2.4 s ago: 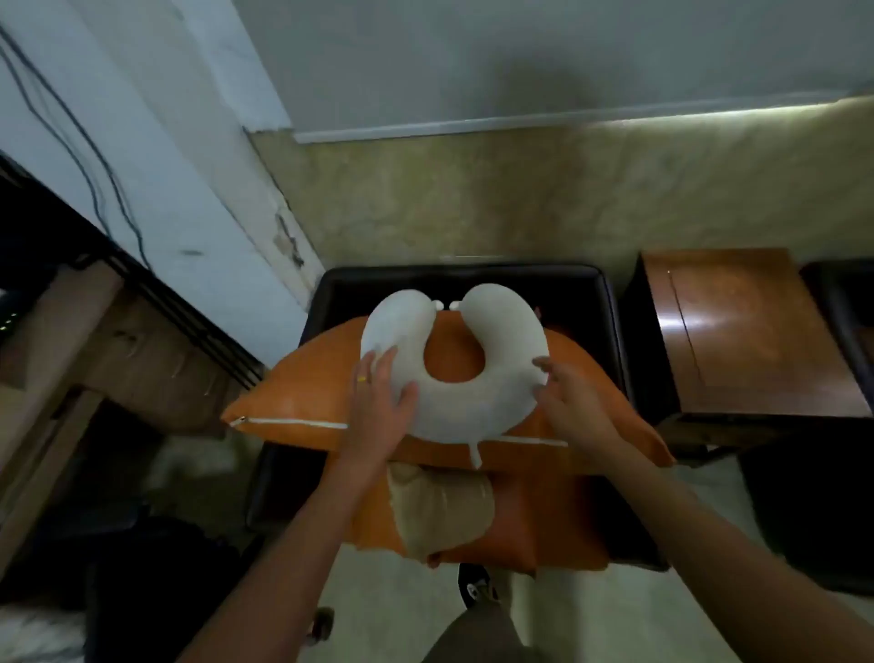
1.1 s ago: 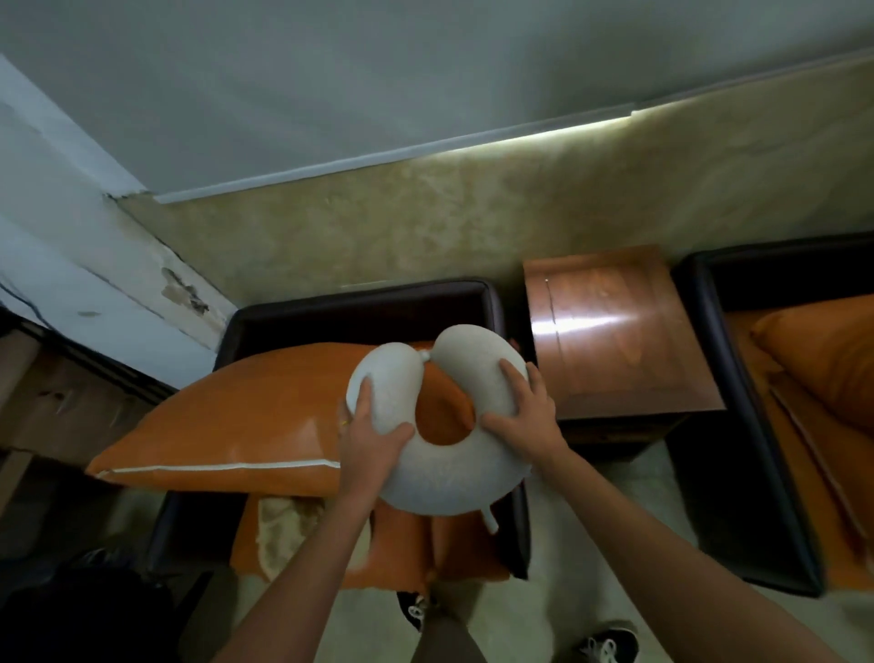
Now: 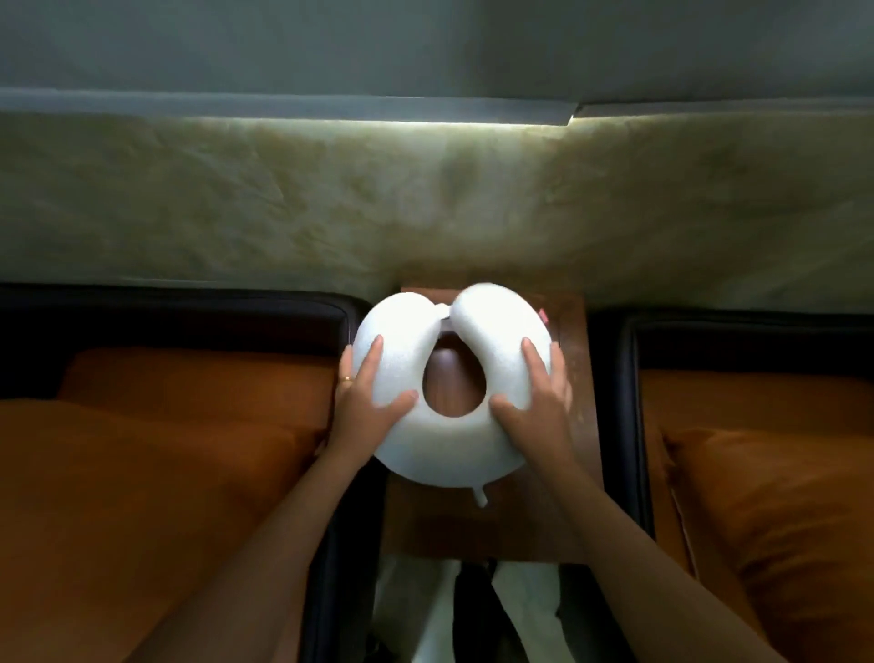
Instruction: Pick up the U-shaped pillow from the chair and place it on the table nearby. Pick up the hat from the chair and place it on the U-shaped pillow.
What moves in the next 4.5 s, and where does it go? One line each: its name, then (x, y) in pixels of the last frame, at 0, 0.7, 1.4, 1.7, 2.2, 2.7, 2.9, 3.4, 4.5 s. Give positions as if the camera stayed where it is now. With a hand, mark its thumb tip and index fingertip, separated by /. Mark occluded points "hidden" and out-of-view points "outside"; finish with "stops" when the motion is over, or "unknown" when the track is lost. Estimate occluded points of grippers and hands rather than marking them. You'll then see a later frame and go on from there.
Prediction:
white U-shaped neck pillow: (453, 410) (473, 377) stops
left hand: (417, 394)/(380, 338) (438, 341)/(415, 306) (366, 477)/(374, 457) outside outside outside outside outside outside
right hand: (493, 398)/(527, 340) (509, 352)/(533, 314) (496, 437)/(502, 401) (454, 608)/(435, 582) outside outside outside outside outside

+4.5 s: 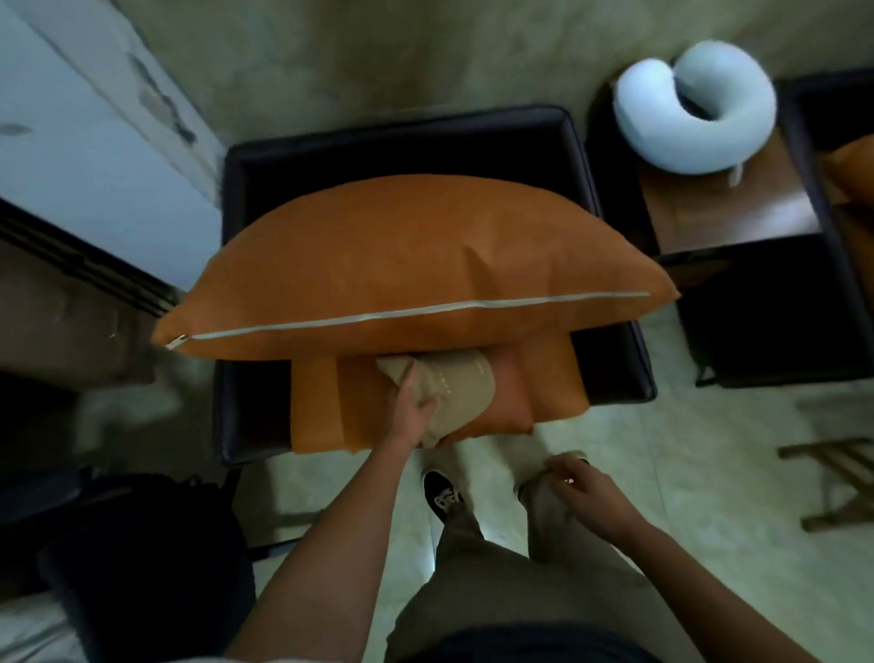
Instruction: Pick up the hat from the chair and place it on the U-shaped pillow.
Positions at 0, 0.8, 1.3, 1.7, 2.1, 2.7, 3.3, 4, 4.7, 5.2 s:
khaki baseball cap: (442, 390) (574, 460) (750, 477) outside outside outside outside outside outside outside
left hand: (443, 398)/(415, 361) (562, 463)/(597, 422) (804, 467)/(871, 402) outside/(824, 305) outside/(851, 392) outside outside outside outside (847, 15)/outside
right hand: (556, 481)/(545, 465) (634, 433)/(621, 411) (816, 372)/(741, 393) outside outside outside outside outside outside outside

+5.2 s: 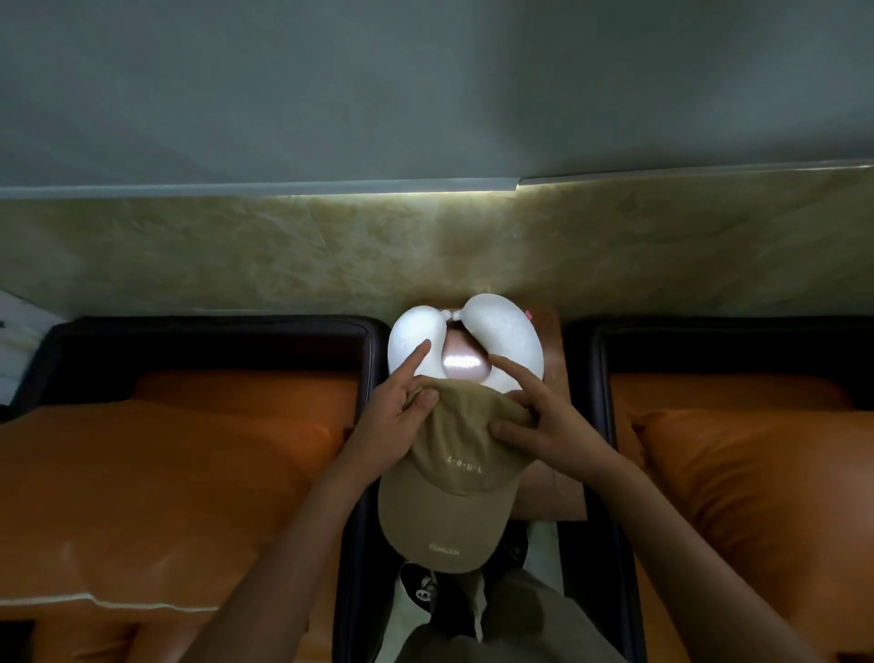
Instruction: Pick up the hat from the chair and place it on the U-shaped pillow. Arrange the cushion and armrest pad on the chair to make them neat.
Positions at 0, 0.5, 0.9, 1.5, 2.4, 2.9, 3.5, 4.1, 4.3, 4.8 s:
khaki baseball cap: (456, 468) (459, 344) (457, 339) stops
left hand: (431, 391)/(427, 342) (425, 312)/(411, 289) (440, 324)/(411, 296) (443, 372)/(413, 349) outside outside outside outside outside outside
right hand: (492, 425)/(491, 358) (485, 307)/(481, 275) (474, 318)/(479, 287) (480, 364)/(495, 324) (453, 632)/(430, 589) outside outside outside outside outside

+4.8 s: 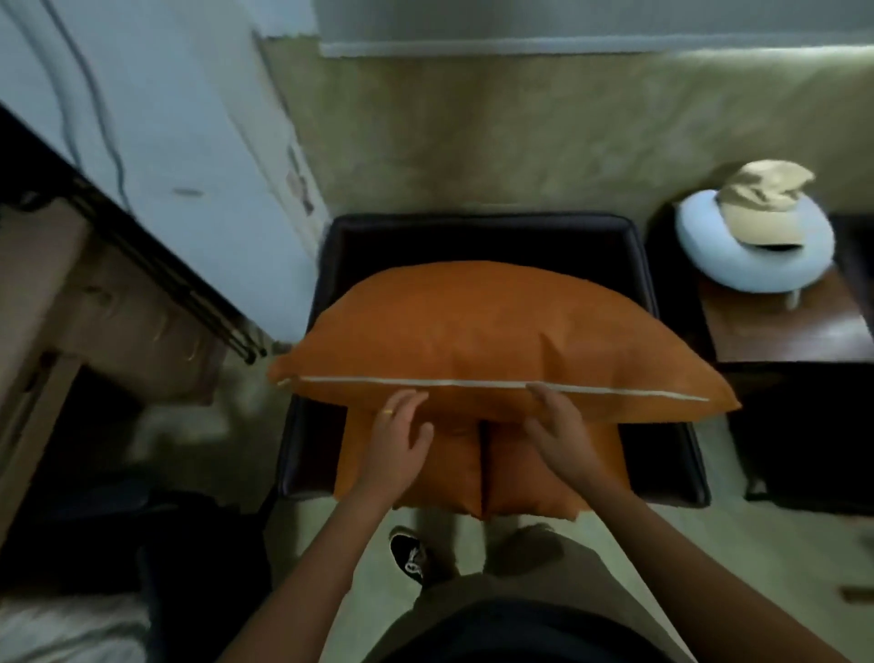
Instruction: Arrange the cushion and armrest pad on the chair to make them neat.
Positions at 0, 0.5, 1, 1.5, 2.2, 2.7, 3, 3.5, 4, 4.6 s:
large orange zippered cushion: (498, 344) (494, 345) (486, 313) (477, 297) (479, 289) (482, 279) (484, 249) (490, 257) (487, 257) (480, 254)
left hand: (429, 421)/(428, 395) (472, 360)/(440, 318) (466, 287)/(443, 260) (452, 239)/(437, 230) (452, 236)/(446, 235) (443, 225)/(440, 202) (450, 189)/(450, 173) (443, 239)/(424, 217) stops
right hand: (530, 422)/(527, 390) (542, 364)/(550, 328) (528, 290)/(537, 268) (501, 233)/(510, 225) (507, 234)/(510, 228) (523, 221)/(524, 199) (529, 190)/(532, 167) (540, 246)/(551, 226) (533, 242)/(546, 221) (526, 241)/(537, 224)

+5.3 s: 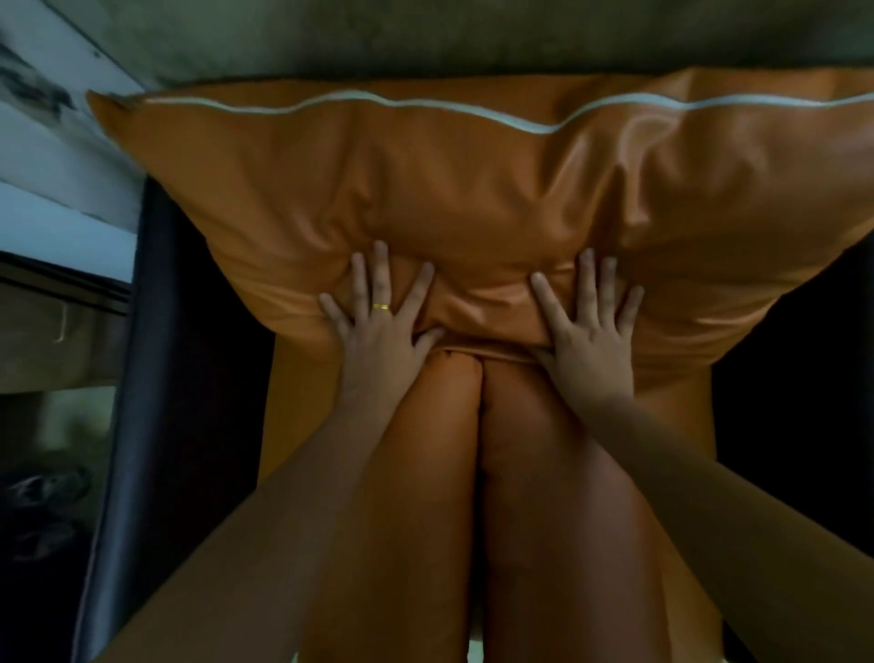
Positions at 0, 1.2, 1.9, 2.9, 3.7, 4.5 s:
small orange armrest pad: (403, 513) (282, 532) (230, 513) (254, 478) stops
small reddish-orange armrest pad: (567, 519) (567, 519) (567, 519) (567, 519) (554, 539) (611, 540)
left hand: (442, 334)/(423, 264) (223, 629)/(190, 568) outside/(167, 639) (268, 656)/(238, 585) (584, 570)/(520, 481) outside/(711, 562)
right hand: (527, 344)/(542, 270) (240, 606)/(260, 513) (248, 571)/(218, 490) (327, 525)/(330, 459) (578, 626)/(612, 573) outside/(746, 629)

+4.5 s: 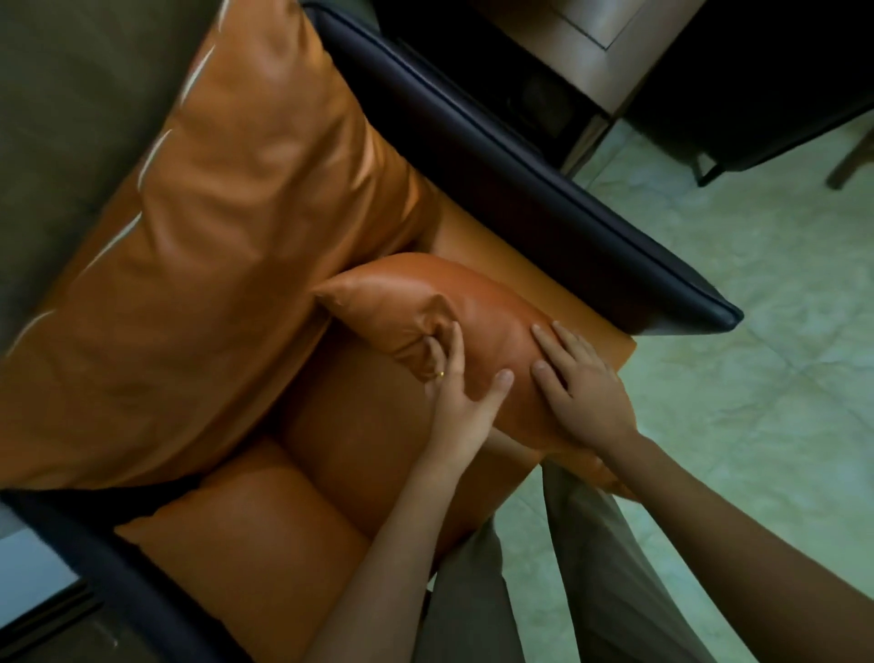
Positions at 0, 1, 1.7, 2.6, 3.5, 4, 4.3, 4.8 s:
small reddish-orange armrest pad: (478, 355) (540, 307) (513, 302) (515, 262) stops
left hand: (511, 367)/(457, 318) (537, 282)/(515, 203) (517, 276)/(485, 206) (499, 326)/(452, 280) (71, 293)/(43, 274) (85, 315)/(50, 307) (29, 361)/(5, 360) outside
right hand: (535, 359)/(537, 323) (593, 356)/(615, 301) (636, 368)/(677, 329) (563, 343)/(565, 283) (90, 273)/(65, 237) (178, 217)/(156, 183) (212, 145)/(195, 100) (230, 107)/(246, 29)

